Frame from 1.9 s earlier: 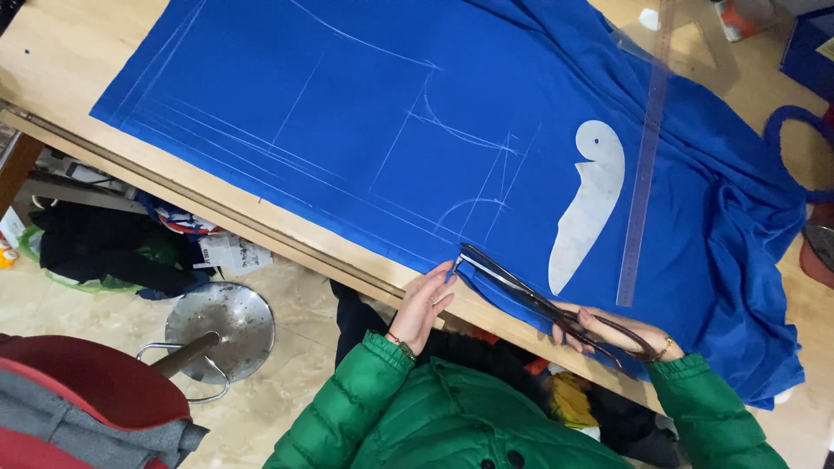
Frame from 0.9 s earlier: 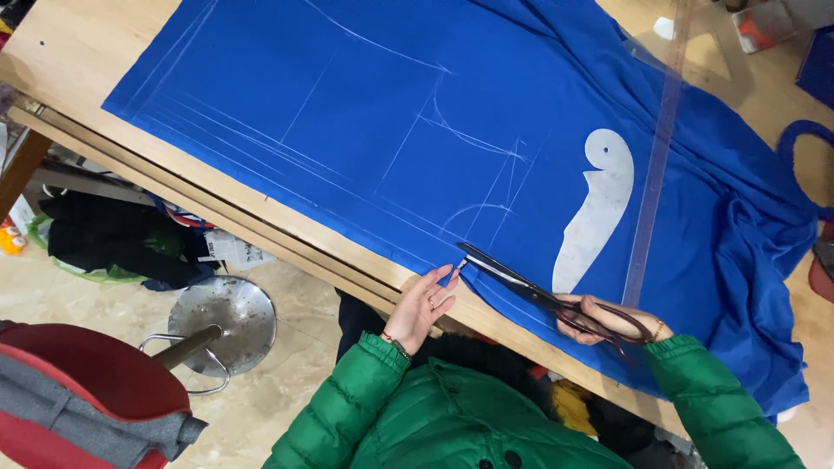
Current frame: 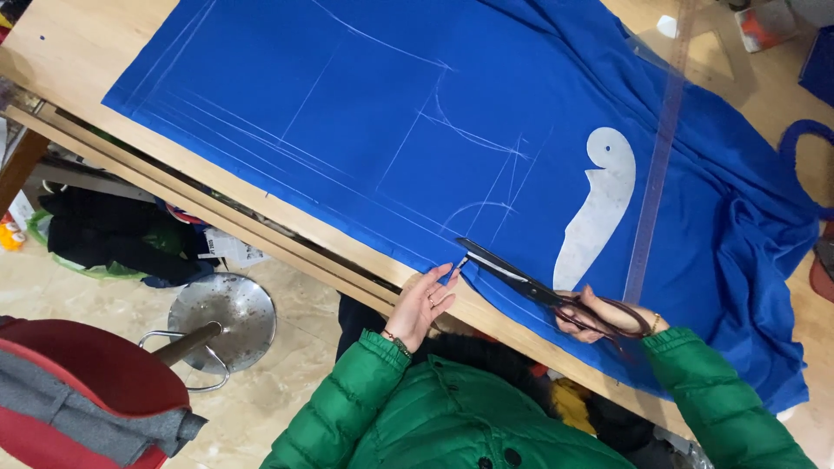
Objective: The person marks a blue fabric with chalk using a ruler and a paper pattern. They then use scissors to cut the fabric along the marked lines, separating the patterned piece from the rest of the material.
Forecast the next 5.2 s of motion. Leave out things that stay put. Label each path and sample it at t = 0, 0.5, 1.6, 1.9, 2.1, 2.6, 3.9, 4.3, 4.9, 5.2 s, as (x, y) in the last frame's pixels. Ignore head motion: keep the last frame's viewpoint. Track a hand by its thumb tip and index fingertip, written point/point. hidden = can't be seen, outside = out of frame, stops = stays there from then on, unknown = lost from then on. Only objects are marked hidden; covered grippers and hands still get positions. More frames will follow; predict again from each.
large tailor's scissors: (547, 296) (543, 290) (538, 284) (536, 284) (536, 284) (535, 285) (507, 319) (429, 324) (394, 293) (396, 295)
chalk-marked blue fabric: (480, 165) (479, 166) (479, 166) (478, 167) (477, 167) (476, 167) (463, 149) (444, 114) (431, 107) (426, 108)
left hand: (434, 269)/(451, 265) (434, 269)/(449, 264) (437, 269)/(451, 265) (436, 270)/(450, 265) (436, 271)/(450, 265) (436, 270)/(450, 265) (396, 244)/(414, 241) (386, 216)/(396, 224) (385, 210)/(393, 218) (385, 208)/(391, 215)
right hand: (583, 271)/(564, 324) (565, 292)/(532, 292) (554, 291)/(529, 282) (555, 293)/(530, 282) (554, 293)/(529, 286) (555, 293)/(529, 285) (531, 337)/(507, 325) (436, 343)/(424, 317) (383, 305)/(376, 289) (385, 307)/(376, 295)

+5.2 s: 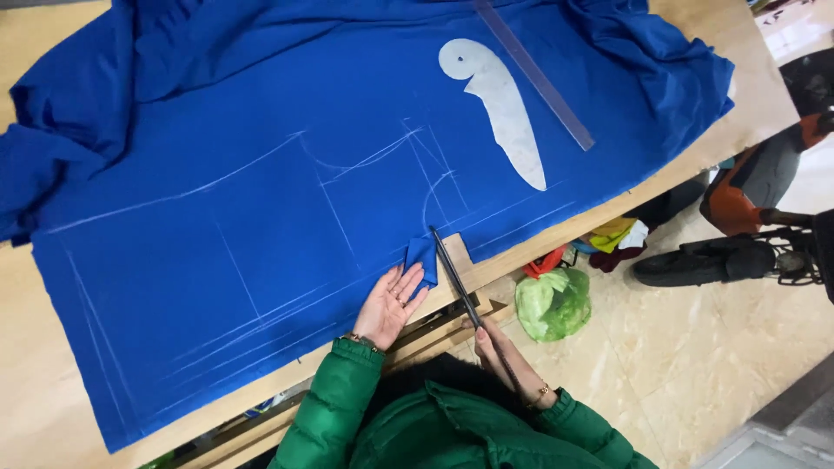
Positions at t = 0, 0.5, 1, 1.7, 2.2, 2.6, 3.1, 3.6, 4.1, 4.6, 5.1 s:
large tailor's scissors: (473, 313) (466, 313) (455, 302) (438, 293) (424, 291) (417, 288) (402, 270) (395, 256) (397, 250) (395, 247) (390, 240)
chalk-marked blue fabric: (339, 176) (330, 165) (322, 159) (316, 150) (311, 149) (313, 143) stops
left hand: (395, 268)/(403, 267) (382, 258)/(391, 258) (379, 253)/(392, 248) (366, 247)/(381, 243) (358, 241)/(374, 239) (349, 227)/(365, 225) (335, 207)/(358, 211) (331, 206)/(356, 211) (330, 204)/(357, 210) (324, 200)/(352, 205) (315, 196)/(345, 200)
right hand: (478, 329)/(460, 326) (464, 322)/(454, 336) (456, 306)/(443, 325) (437, 295)/(425, 319) (427, 290)/(412, 313) (419, 285)/(396, 303) (403, 270)/(381, 284) (397, 252)/(376, 268) (395, 243)/(378, 262) (395, 240)/(375, 254) (394, 230)/(367, 243)

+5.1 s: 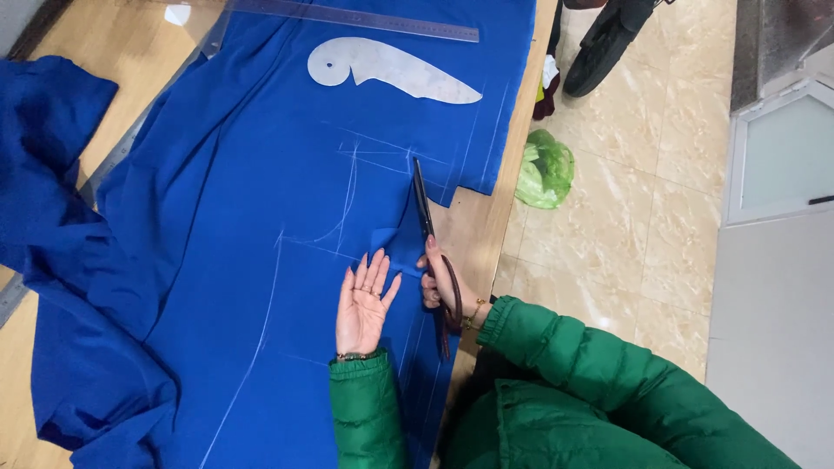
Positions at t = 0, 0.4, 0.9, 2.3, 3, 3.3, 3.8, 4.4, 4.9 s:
large tailor's scissors: (431, 245) (426, 237) (422, 232) (490, 185) (485, 130) (476, 129) (465, 132) (451, 132) (441, 129)
chalk-marked blue fabric: (300, 237) (300, 237) (300, 239) (305, 243) (333, 203) (333, 197) stops
left hand: (348, 272)/(368, 253) (347, 271)/(367, 252) (347, 271)/(367, 253) (376, 273)/(375, 263) (438, 185)/(416, 174) stops
right hand: (429, 235)/(416, 264) (421, 228)/(409, 256) (418, 220)/(405, 250) (486, 168)/(503, 210) (490, 128)/(498, 147) (482, 129)/(488, 150) (466, 136)/(483, 149) (451, 135)/(470, 148) (440, 132)/(460, 142)

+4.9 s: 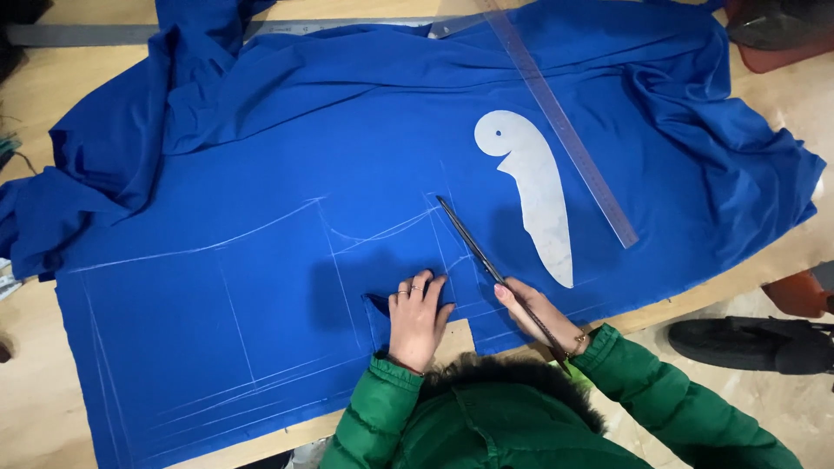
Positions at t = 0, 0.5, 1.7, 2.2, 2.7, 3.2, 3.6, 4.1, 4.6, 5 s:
large tailor's scissors: (502, 280) (530, 247) (488, 159) (486, 170) (481, 183) (472, 199) (472, 212) (455, 226) (435, 246) (429, 257)
chalk-marked blue fabric: (391, 212) (394, 211) (387, 207) (387, 207) (387, 207) (387, 207) (387, 207) (379, 206) (374, 205) (359, 208)
left hand: (451, 306)/(444, 280) (480, 284)/(463, 244) (490, 270)/(461, 223) (490, 270)/(461, 224) (490, 270)/(460, 225) (490, 271)/(461, 226) (489, 272)/(461, 227) (489, 277)/(461, 232) (484, 286)/(461, 242) (454, 336)/(445, 285)
right hand: (496, 283)/(503, 305) (544, 253)/(534, 256) (513, 166)/(488, 163) (507, 180)/(493, 175) (500, 193)/(486, 183) (483, 217)/(481, 205) (478, 230)/(483, 220) (461, 244)/(481, 238) (433, 260)/(460, 261) (422, 270)/(450, 277)

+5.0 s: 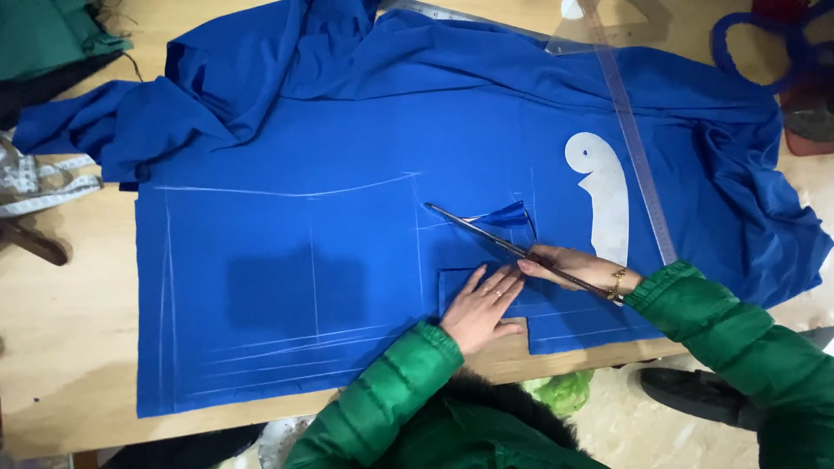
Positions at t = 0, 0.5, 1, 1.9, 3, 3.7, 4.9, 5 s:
large tailor's scissors: (517, 250) (506, 260) (486, 262) (445, 251) (460, 249) (491, 157) (446, 151) (436, 154)
chalk-marked blue fabric: (446, 193) (436, 194) (432, 192) (425, 188) stops
left hand: (521, 328)/(523, 280) (484, 332)/(485, 277) (484, 332)/(484, 277) (484, 331)/(476, 287) (481, 324)/(478, 274) (463, 240)/(430, 195) stops
right hand: (513, 260)/(529, 273) (502, 265)/(519, 285) (482, 266)/(491, 290) (440, 250)/(449, 287) (459, 247)/(456, 267) (509, 165)/(492, 151) (463, 161)/(446, 148) (455, 163)/(438, 150)

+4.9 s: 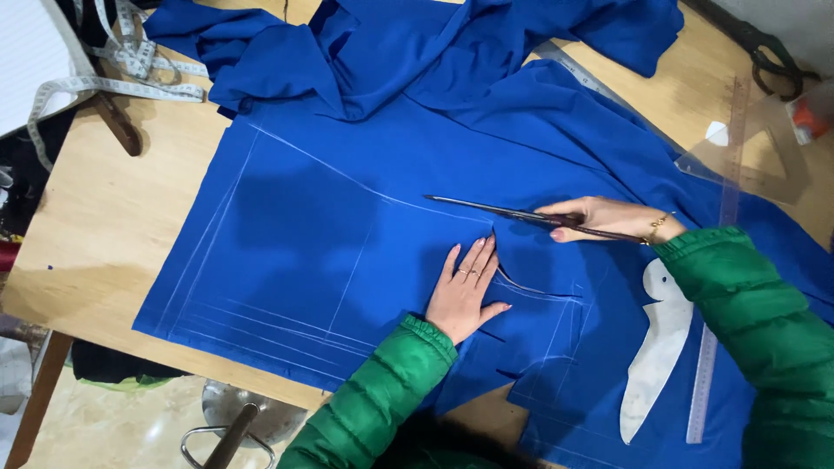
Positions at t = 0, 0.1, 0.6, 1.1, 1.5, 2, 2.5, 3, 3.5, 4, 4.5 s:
large tailor's scissors: (534, 216) (524, 214) (511, 214) (490, 212) (456, 210) (429, 204) (412, 200) (394, 189) (353, 169) (333, 153) (325, 145)
chalk-marked blue fabric: (489, 237) (489, 237) (489, 237) (489, 237) (489, 237) (489, 237) (489, 237) (489, 237) (475, 231) (467, 229) (465, 228)
left hand: (511, 305)/(500, 253) (510, 305)/(500, 252) (510, 306)/(498, 254) (507, 307)/(497, 254) (506, 306)/(495, 254) (505, 311)/(494, 258) (491, 318)/(487, 262) (343, 217)/(335, 191) (234, 115)/(233, 94) (233, 119)/(222, 82) (236, 122)/(219, 77)
right hand: (549, 236)/(534, 212) (540, 235)/(526, 209) (520, 233)/(510, 211) (497, 229)/(494, 221) (463, 225)/(467, 224) (435, 214)/(439, 220) (416, 210)/(424, 224) (400, 199)/(404, 208) (354, 178)/(369, 196) (331, 163)/(351, 180) (318, 152)/(340, 169)

